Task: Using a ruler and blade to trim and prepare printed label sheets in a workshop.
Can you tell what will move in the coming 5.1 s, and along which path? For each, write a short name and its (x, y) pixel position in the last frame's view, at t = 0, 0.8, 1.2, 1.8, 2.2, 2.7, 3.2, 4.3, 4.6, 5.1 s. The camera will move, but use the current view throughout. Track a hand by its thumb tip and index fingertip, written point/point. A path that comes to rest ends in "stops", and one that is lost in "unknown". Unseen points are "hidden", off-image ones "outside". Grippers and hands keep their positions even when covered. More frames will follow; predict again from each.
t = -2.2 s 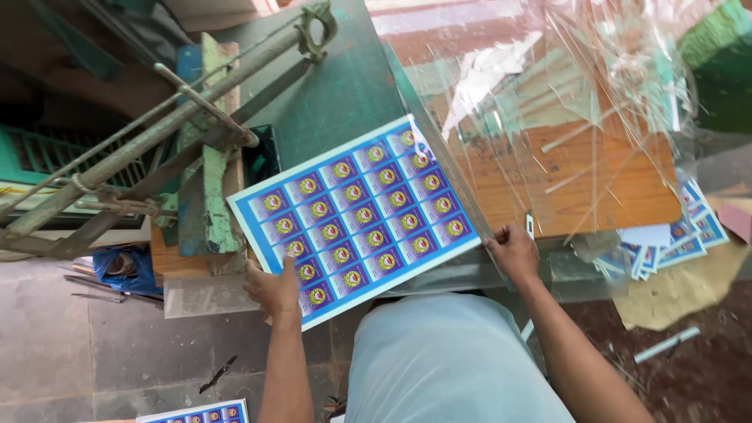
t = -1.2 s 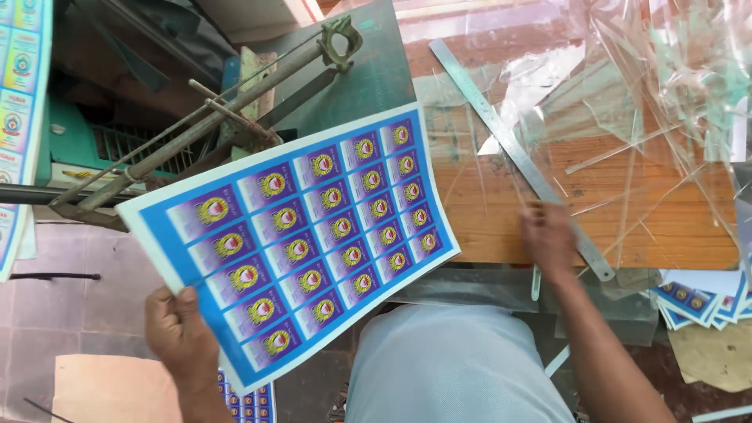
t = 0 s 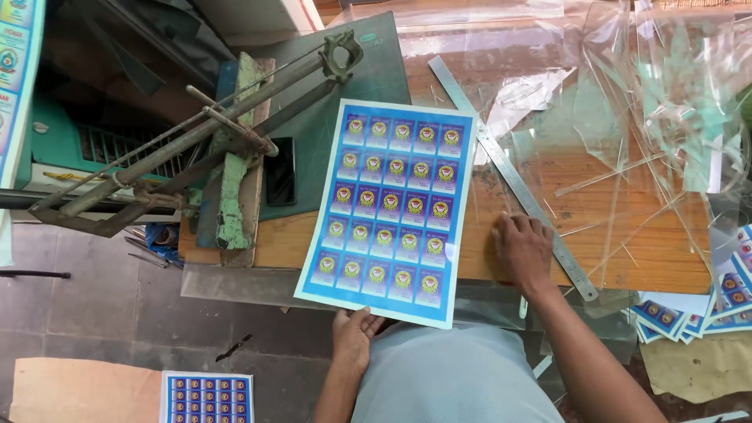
blue and purple label sheet: (391, 209) (381, 176) (383, 189) (390, 211) (388, 202) (384, 200) (393, 206) (373, 198) (366, 190) (366, 190)
steel ruler: (511, 176) (511, 176) (511, 176) (511, 176) (511, 176) (486, 169) (485, 160) (429, 84) (423, 69) (425, 73)
left hand: (367, 307)/(363, 298) (316, 268)/(313, 259) (331, 280)/(329, 273) (351, 312)/(354, 312) (319, 293)/(312, 292) (331, 287)/(329, 291) (332, 283)/(316, 293) (425, 166)/(419, 107) (430, 168)/(420, 104) (435, 169)/(425, 108)
right hand: (494, 232)/(504, 213) (458, 231)/(473, 224) (461, 201)/(477, 188) (463, 187)/(468, 185) (466, 191)/(473, 191) (511, 208)/(523, 198) (545, 225)/(564, 224) (424, 238)/(441, 211) (430, 238)/(441, 220) (436, 235)/(449, 231)

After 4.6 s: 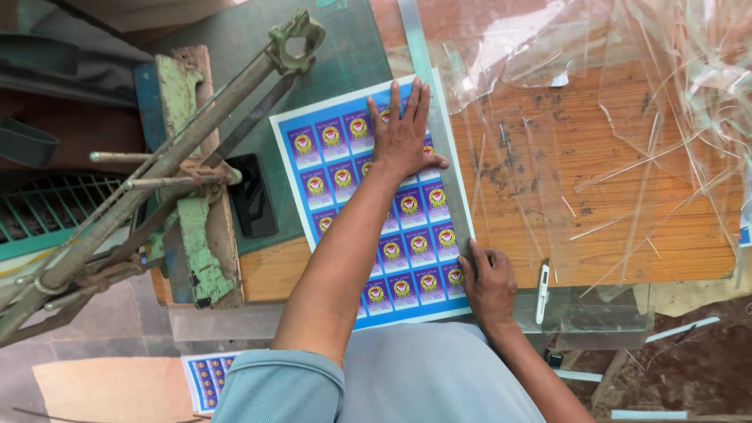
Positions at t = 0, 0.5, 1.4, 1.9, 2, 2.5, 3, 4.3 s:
steel ruler: (442, 135) (445, 140) (445, 141) (447, 145) (446, 139) (447, 148) (451, 158) (425, 135)
white utility knife: (542, 293) (542, 293) (542, 293) (542, 293) (542, 293) (542, 293) (545, 285) (437, 89)
right hand: (460, 262)/(471, 240) (467, 259)/(482, 251) (466, 260)/(480, 252) (468, 264)/(482, 255) (468, 262)/(482, 253) (470, 266)/(483, 255) (538, 293)/(557, 293) (441, 95)/(437, 72)

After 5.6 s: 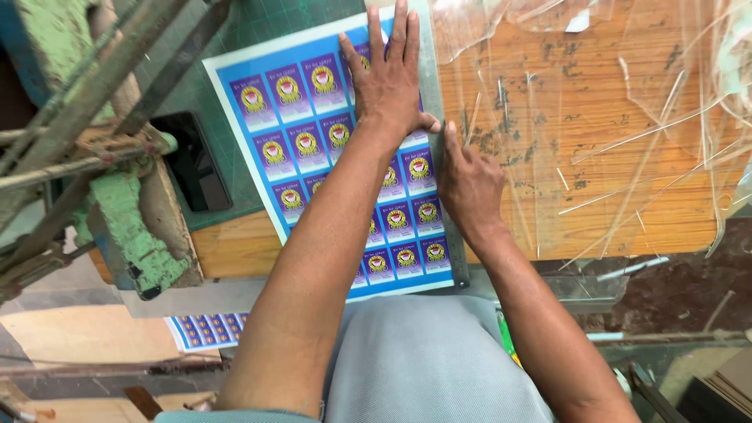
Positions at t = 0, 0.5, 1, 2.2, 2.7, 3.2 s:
blue and purple label sheet: (343, 165) (343, 165) (363, 173) (621, 260) outside outside
steel ruler: (437, 123) (467, 261) outside hidden outside outside
white utility knife: (451, 127) (459, 181) (519, 223) stops
left hand: (435, 134)/(410, 11) (423, 141)/(394, 66) (312, 252)/(267, 245) (545, 403)/(546, 373) (546, 277)/(526, 240) (568, 296)/(534, 255)
right hand: (446, 157)/(450, 122) (460, 216)/(463, 183) (435, 272)/(464, 236) outside/(673, 399) outside outside

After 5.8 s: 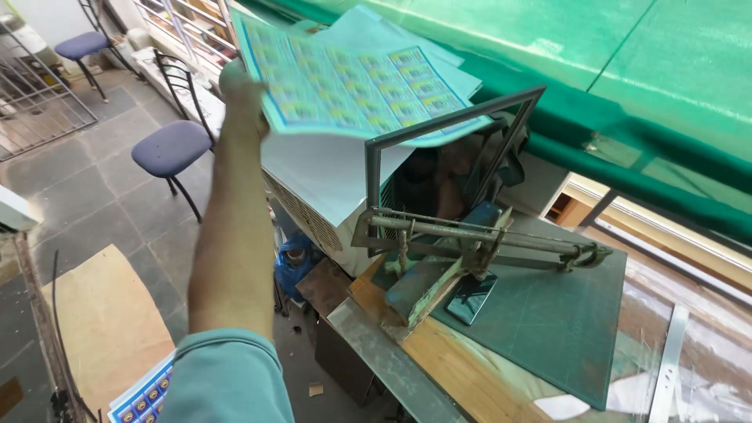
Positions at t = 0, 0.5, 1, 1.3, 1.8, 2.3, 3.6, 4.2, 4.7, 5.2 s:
yellow and pink label sheet: (353, 88) (438, 131) (656, 239) (670, 353) (534, 369) (533, 370) (554, 358) stops
steel ruler: (670, 370) (670, 370) outside outside outside outside outside outside outside outside

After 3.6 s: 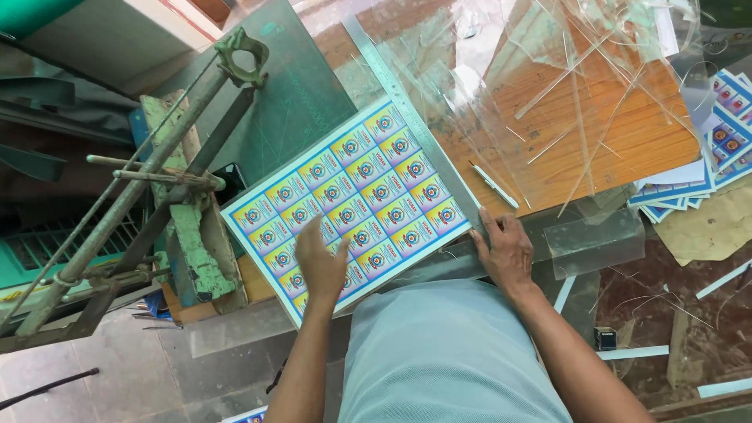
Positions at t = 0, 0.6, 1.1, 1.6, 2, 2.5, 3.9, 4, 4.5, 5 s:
steel ruler: (417, 129) (436, 132) (426, 133) (419, 134) (416, 134) (415, 134) (419, 135) stops
left hand: (349, 241)/(319, 215) (443, 198)/(408, 141) (441, 201)/(408, 141) (440, 202)/(406, 142) (441, 203)/(406, 142) (441, 203)/(406, 143) (438, 202)/(416, 138) (437, 202)/(416, 138) (438, 201)/(405, 138) (438, 202)/(405, 138)
right hand: (473, 236)/(482, 211) (469, 251)/(472, 224) (467, 251)/(469, 226) (467, 252)/(468, 228) (467, 254)/(467, 228) stops

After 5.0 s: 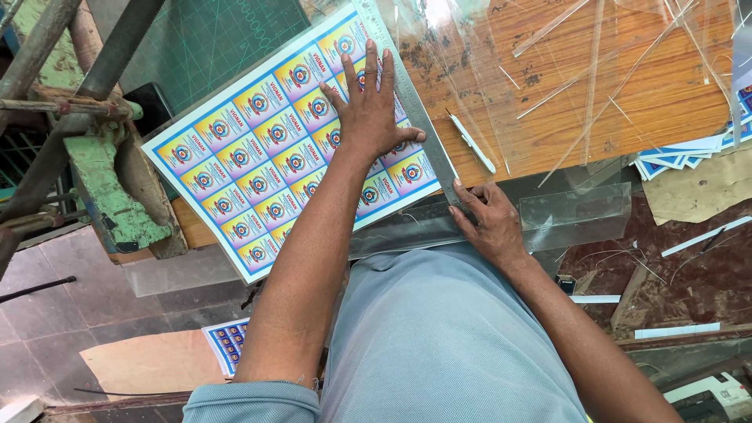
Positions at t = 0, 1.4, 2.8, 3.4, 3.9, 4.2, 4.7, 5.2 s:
white utility knife: (472, 143) (468, 143) (404, 61) (432, 108) (452, 149) (465, 175) (472, 192) (524, 183)
left hand: (425, 144)/(386, 55) (434, 156)/(383, 63) (427, 137)/(384, 55) (435, 144)/(384, 47) (437, 144)/(385, 47) (437, 145)/(386, 47) (439, 148)/(386, 53) (393, 146)/(361, 103)
right hand: (452, 213)/(454, 185) (464, 151)/(477, 137) (409, 79)/(405, 45) (438, 138)/(435, 100) (459, 173)/(454, 137) (473, 206)/(468, 168) (481, 225)/(476, 190) (524, 204)/(530, 178)

